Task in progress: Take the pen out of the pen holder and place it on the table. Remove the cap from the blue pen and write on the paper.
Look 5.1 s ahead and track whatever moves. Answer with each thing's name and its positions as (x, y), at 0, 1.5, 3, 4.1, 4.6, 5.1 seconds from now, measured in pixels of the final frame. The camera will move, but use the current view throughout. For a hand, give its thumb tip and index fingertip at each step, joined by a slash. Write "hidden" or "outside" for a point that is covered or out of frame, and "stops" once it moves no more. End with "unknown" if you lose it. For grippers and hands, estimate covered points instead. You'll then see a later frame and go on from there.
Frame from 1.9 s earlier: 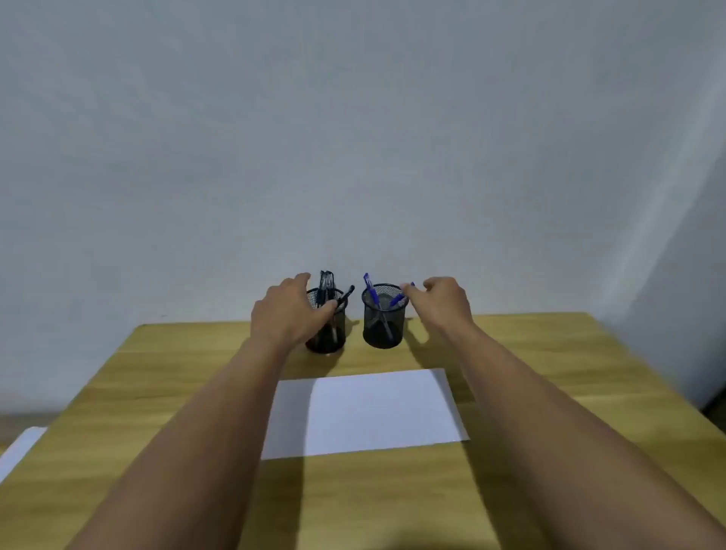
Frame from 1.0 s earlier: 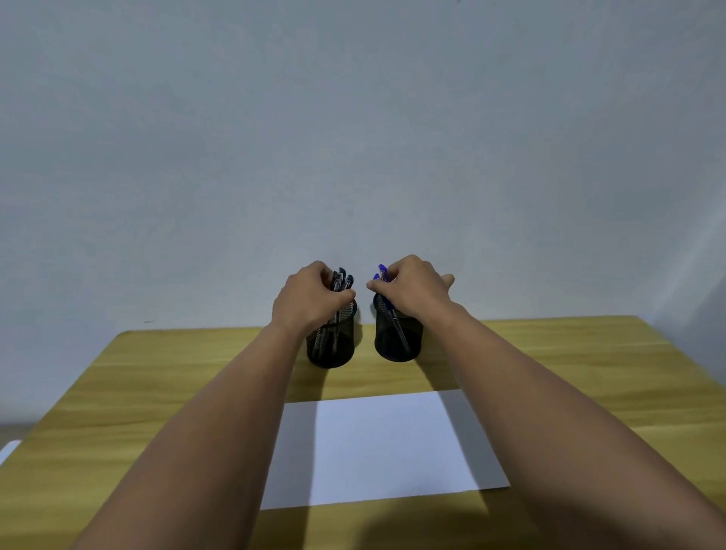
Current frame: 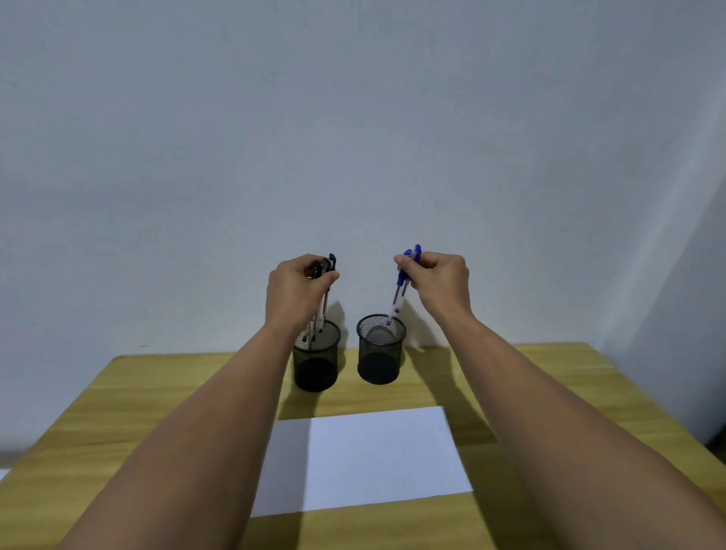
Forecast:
bunch of black pens: (321, 301) (145, 455) (118, 484) stops
blue pen: (404, 284) (217, 445) (215, 426) (210, 440) (209, 444) (213, 411)
blue pen: (398, 287) (203, 450) (191, 451) stops
blue pen cap: (417, 253) hidden (217, 411) (217, 401) (206, 405) (197, 405)
blue pen cap: (407, 257) hidden (203, 410) stops
left hand: (336, 271)/(330, 266) (181, 403)/(163, 395) (281, 458)/(277, 454) (179, 411)/(181, 416) (181, 416)/(182, 416) (179, 399)/(182, 377)
right hand: (399, 260)/(401, 274) (216, 399)/(231, 390) (378, 431)/(395, 429) (223, 404)/(233, 399) (227, 407)/(227, 402) (222, 409)/(223, 411)

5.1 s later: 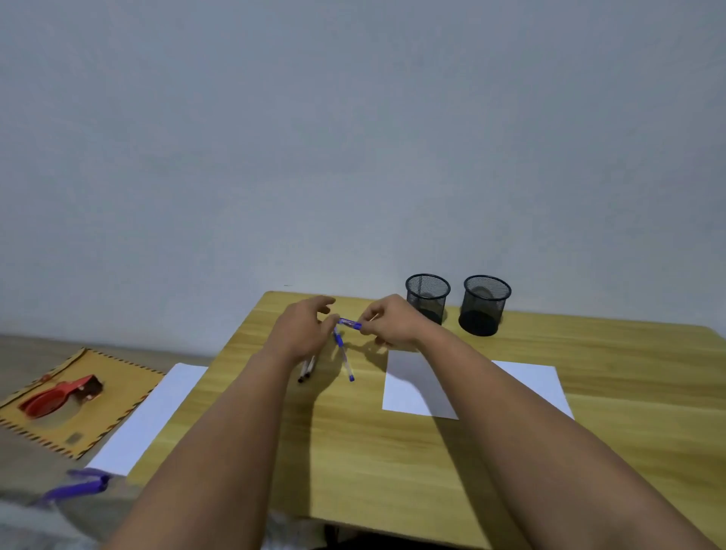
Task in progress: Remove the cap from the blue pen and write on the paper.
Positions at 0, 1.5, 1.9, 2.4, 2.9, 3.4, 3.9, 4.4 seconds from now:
blue pen: (362, 327) (522, 287) (478, 380) (468, 345) (446, 351) (437, 353) stops
blue pen cap: (347, 322) (373, 334) (374, 341) stops
left hand: (336, 316)/(334, 302) (368, 337)/(359, 334) (407, 387)/(402, 363) (411, 394)/(405, 359) stops
right hand: (362, 330)/(362, 331) (494, 300)/(492, 296) (470, 379)/(468, 360) (457, 334)/(444, 330) (419, 338)/(414, 355) (413, 344)/(419, 361) stops

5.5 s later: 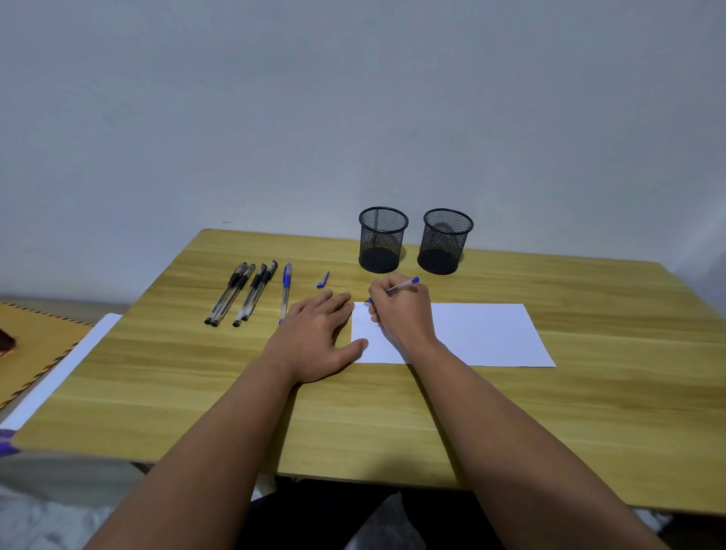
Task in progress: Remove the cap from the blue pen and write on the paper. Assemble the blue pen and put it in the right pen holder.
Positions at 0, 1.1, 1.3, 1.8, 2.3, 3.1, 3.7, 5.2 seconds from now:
blue pen: (392, 290) (414, 281) (434, 265) (421, 257) (409, 274) (432, 271) (455, 280) (499, 215)
blue pen cap: (323, 280) (323, 280) (323, 280) (327, 280) (331, 279) (377, 266) (403, 274) (506, 174)
left hand: (364, 338)/(353, 297) (364, 339)/(352, 298) (364, 338)/(352, 296) (339, 285)/(331, 275) (321, 272)/(317, 277) (360, 265)/(367, 264) (385, 272)/(398, 276) (452, 224)/(436, 188)
right hand: (377, 285)/(378, 304) (388, 268)/(391, 288) (409, 243)/(413, 263) (426, 255)/(425, 257) (415, 282)/(408, 279) (439, 275)/(434, 269) (463, 283)/(457, 278) (495, 225)/(495, 216)

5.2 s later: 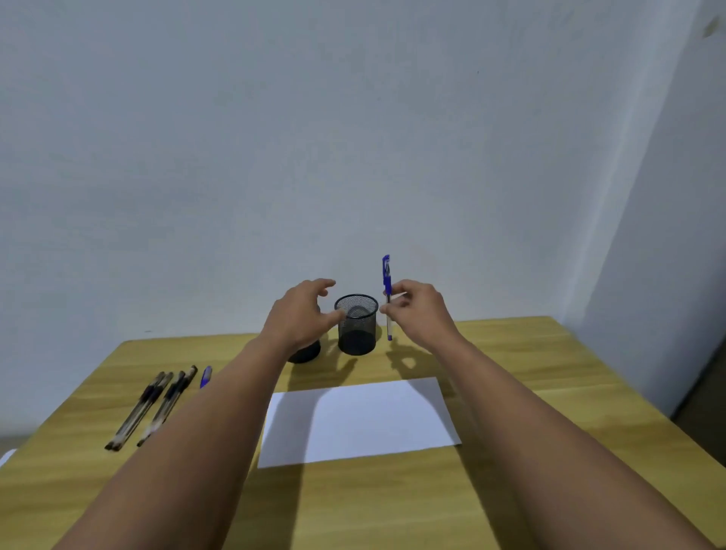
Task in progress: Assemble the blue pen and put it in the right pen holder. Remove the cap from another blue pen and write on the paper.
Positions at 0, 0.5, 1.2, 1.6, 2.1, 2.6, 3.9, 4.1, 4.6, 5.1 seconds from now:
blue pen: (388, 298) (370, 287) (366, 312) stops
blue pen: (205, 380) (205, 380) (205, 380) (205, 380) (205, 380) (220, 383) (331, 332) (337, 322) (373, 319) (351, 360)
blue pen cap: (386, 265) (371, 264) (375, 283) (377, 294) stops
blue pen cap: (208, 373) (208, 373) (208, 373) (208, 373) (208, 373) (203, 358) (300, 357) (311, 343) (254, 382) (257, 377)
left hand: (346, 312)/(332, 282) (375, 323)/(348, 300) (358, 313)/(333, 294) (228, 332)/(228, 321) (178, 379)/(182, 372) (183, 368)/(187, 359) (297, 364)/(300, 380) (306, 349)/(310, 366) (249, 386)/(248, 388) (265, 405)/(268, 386)
right hand: (386, 308)/(384, 300) (368, 296)/(371, 296) (373, 284)/(384, 263) (284, 317)/(277, 319) (192, 396)/(215, 392) (208, 377)/(224, 383) (317, 332)/(307, 350) (324, 321)/(314, 337) (361, 317)/(353, 332) (322, 358)/(327, 367)

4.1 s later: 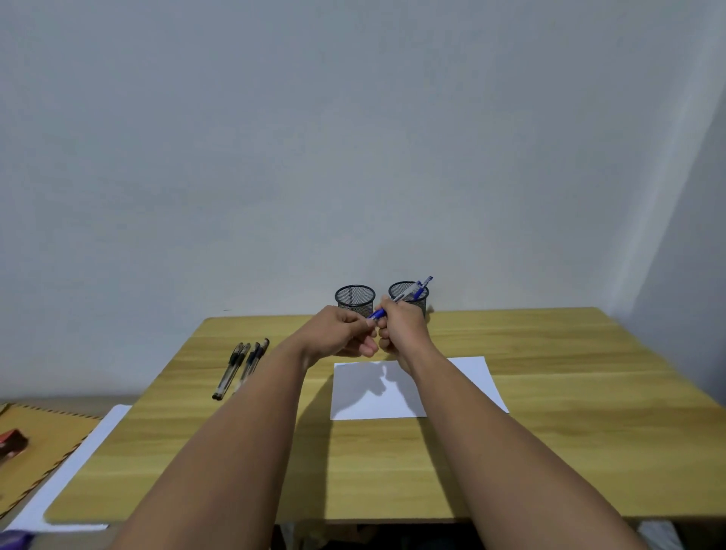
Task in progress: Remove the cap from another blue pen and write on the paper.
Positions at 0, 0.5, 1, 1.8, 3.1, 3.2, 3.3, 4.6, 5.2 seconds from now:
blue pen: (395, 302) (425, 302) (404, 338) (382, 356) (376, 357) (378, 357) (377, 357) (382, 355) (383, 354)
blue pen cap: (373, 319) (318, 355) (324, 348) (316, 352) stops
left hand: (372, 322)/(375, 336) (315, 357)/(313, 359) (332, 372)/(332, 357) (342, 394)/(333, 362) (344, 401)/(335, 363) stops
right hand: (383, 301)/(376, 313) (414, 300)/(407, 312) (379, 335)/(383, 343) (354, 344)/(362, 362) (354, 350)/(357, 369) (357, 351)/(359, 368) (355, 349)/(357, 367) (366, 350)/(370, 368) (369, 349)/(378, 367)

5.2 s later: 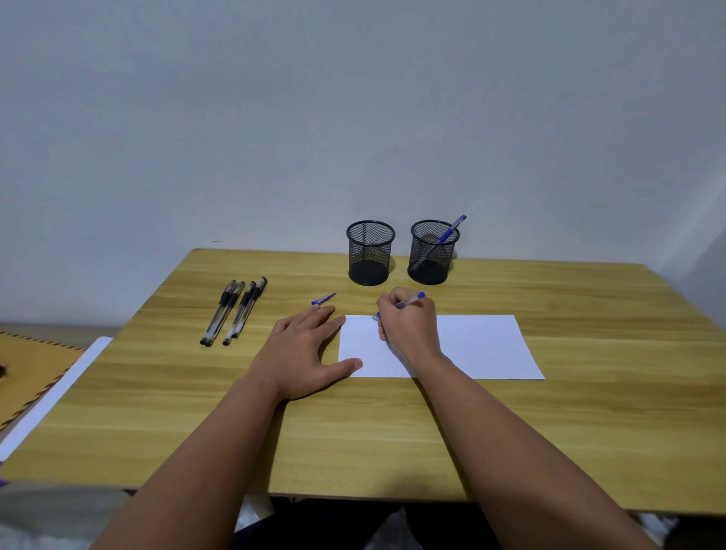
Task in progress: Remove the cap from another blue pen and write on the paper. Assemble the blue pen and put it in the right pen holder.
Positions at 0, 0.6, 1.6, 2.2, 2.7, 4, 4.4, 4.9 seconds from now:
blue pen: (400, 305) (431, 295) (409, 282) (389, 294) (388, 304) (443, 217) (447, 240) (447, 240)
blue pen cap: (323, 299) (323, 299) (327, 301) (348, 289) (366, 303) (456, 193) (459, 203) (463, 218)
left hand: (357, 360)/(344, 314) (357, 360)/(344, 313) (322, 300)/(323, 297) (340, 291)/(346, 286) (352, 301)/(358, 302) (445, 255)/(428, 202) (445, 249)/(423, 205) (273, 273)/(266, 264)
right hand: (385, 298)/(394, 320) (405, 270)/(407, 292) (417, 287)/(413, 281) (392, 297)/(388, 293) (390, 306)/(386, 303) (442, 221)/(446, 221) (461, 198)/(467, 184) (336, 254)/(336, 259)

